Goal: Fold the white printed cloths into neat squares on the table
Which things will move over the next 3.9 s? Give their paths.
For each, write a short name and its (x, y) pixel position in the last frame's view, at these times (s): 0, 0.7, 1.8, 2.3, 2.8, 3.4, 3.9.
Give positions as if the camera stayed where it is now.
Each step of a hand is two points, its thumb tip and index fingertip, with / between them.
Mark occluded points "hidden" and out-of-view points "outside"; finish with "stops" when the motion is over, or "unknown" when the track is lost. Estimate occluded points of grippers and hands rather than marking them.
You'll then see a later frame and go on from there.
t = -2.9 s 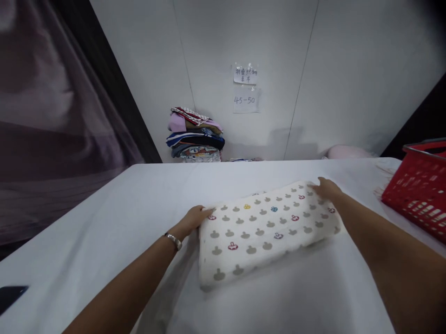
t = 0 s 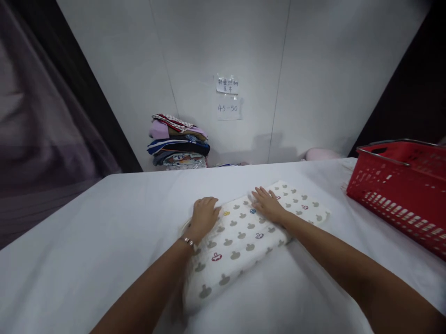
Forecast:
white mushroom-print cloth: (247, 234) (247, 234) (249, 233) (251, 234) (260, 241) (264, 260) (264, 260)
left hand: (218, 209)/(219, 203) (213, 221)/(210, 209) (214, 221)/(211, 209) (212, 216)/(209, 208) (209, 225)/(206, 226) (237, 277)/(235, 252) (231, 290)/(235, 270)
right hand: (254, 203)/(253, 192) (289, 198)/(288, 192) (285, 184)/(288, 185) (316, 204)/(322, 211) (326, 203)/(331, 198) (292, 245)/(286, 226) (272, 274)/(262, 243)

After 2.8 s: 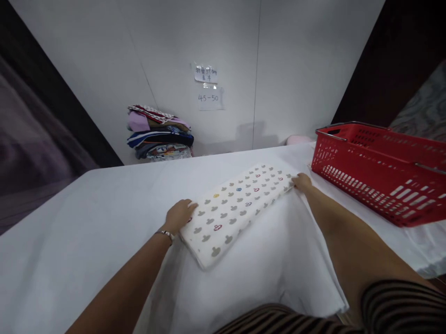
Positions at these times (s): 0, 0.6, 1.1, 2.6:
left hand: (195, 202)/(193, 205) (219, 235)/(218, 220) (213, 241)/(217, 230) (205, 229)/(203, 215)
right hand: (293, 178)/(298, 175) (263, 210)/(260, 198) (246, 229)/(239, 210) (223, 232)/(221, 214)

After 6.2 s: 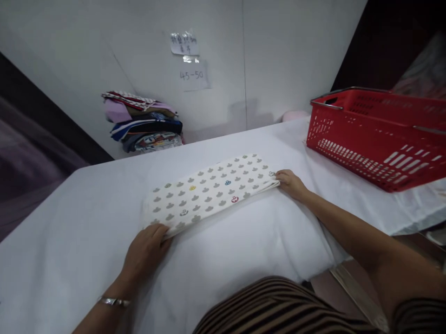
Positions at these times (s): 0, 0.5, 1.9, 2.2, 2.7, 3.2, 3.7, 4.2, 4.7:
left hand: (168, 238)/(169, 234) (227, 202)/(225, 199) (271, 177)/(271, 179) (272, 177)/(271, 179) (273, 179)/(274, 179) (273, 179)/(273, 178) (272, 176)/(273, 176) (274, 180)/(279, 179) (271, 185)/(277, 180)
right hand: (279, 183)/(273, 181) (278, 183)/(273, 172) (280, 183)/(278, 170) (278, 181)/(278, 172) (280, 181)/(279, 168) (279, 176)/(276, 170) (280, 180)/(278, 170) stops

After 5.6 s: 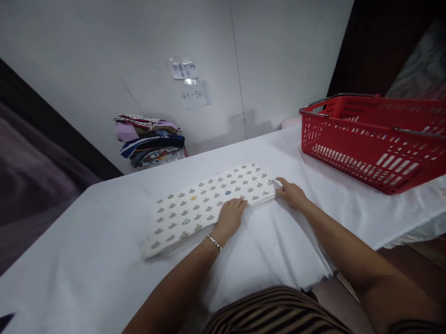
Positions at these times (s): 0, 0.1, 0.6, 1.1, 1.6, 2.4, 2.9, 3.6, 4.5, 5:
white mushroom-print cloth: (210, 201) (211, 203) (217, 201) (218, 201) (218, 203) (220, 203) (220, 203) (214, 198) (210, 206) (221, 219)
left hand: (237, 211)/(248, 203) (229, 215)/(241, 205) (182, 244)/(190, 228) (155, 251)/(169, 234) (148, 262)/(158, 239) (149, 258)/(163, 239) (166, 252)/(174, 237) (151, 242)/(164, 224) (97, 244)/(120, 206) (157, 220)/(168, 215)

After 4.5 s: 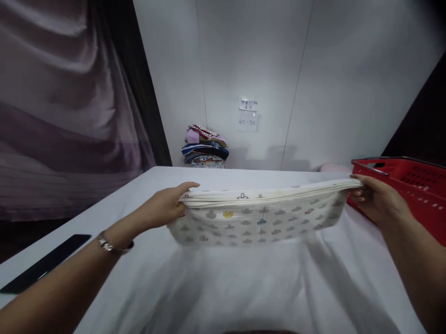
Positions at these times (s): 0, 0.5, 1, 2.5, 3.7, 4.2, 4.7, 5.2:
white mushroom-print cloth: (261, 213) (251, 233) (251, 232) (249, 233) (244, 234) stops
left hand: (179, 207)/(196, 187) (202, 209)/(209, 210) (214, 205)/(217, 202) (233, 205)/(231, 206) (210, 203)/(209, 209) stops
right hand: (355, 180)/(352, 180) (298, 187)/(300, 186) unknown

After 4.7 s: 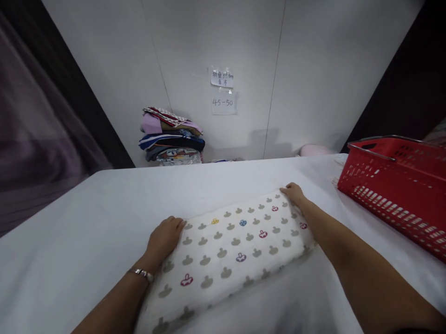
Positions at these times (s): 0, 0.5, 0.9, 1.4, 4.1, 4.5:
white mushroom-print cloth: (234, 249) (236, 249) (240, 246) (242, 237) (253, 226) (246, 223)
left hand: (183, 221)/(183, 228) (182, 222)/(183, 225) (183, 222)/(180, 228) (188, 229)/(183, 238) (174, 223)/(174, 224) unknown
right hand: (281, 188)/(284, 188) (286, 197)/(291, 191) (302, 207)/(303, 199) (297, 197)/(296, 193) (309, 214)/(315, 206) (310, 246)/(316, 221)

